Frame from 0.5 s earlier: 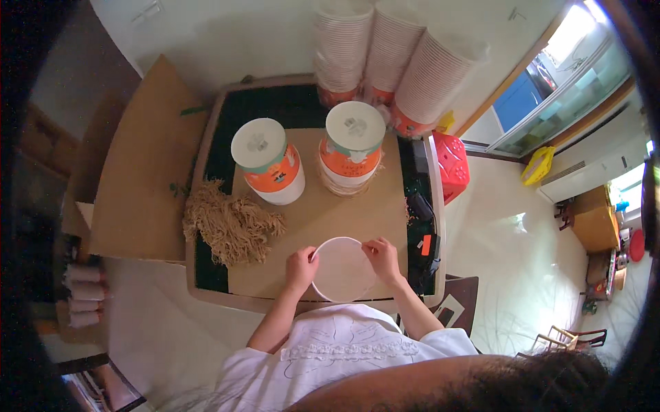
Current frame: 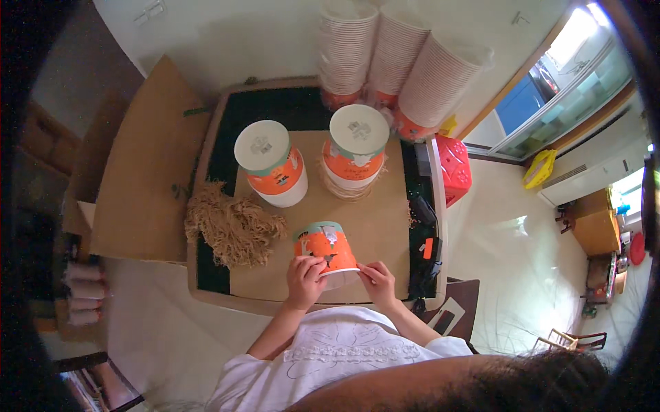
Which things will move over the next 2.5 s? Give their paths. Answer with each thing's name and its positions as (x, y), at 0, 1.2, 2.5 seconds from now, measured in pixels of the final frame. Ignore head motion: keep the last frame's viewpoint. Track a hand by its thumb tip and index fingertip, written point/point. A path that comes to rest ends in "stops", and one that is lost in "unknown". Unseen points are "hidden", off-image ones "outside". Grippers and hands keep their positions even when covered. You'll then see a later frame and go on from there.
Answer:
orange printed paper bucket: (328, 255) (343, 265) (349, 279)
left hand: (323, 273)/(323, 265) (334, 264)/(336, 257) (328, 257)/(327, 249)
right hand: (361, 274)/(359, 266) (373, 275)/(373, 270) (336, 261)/(335, 261)

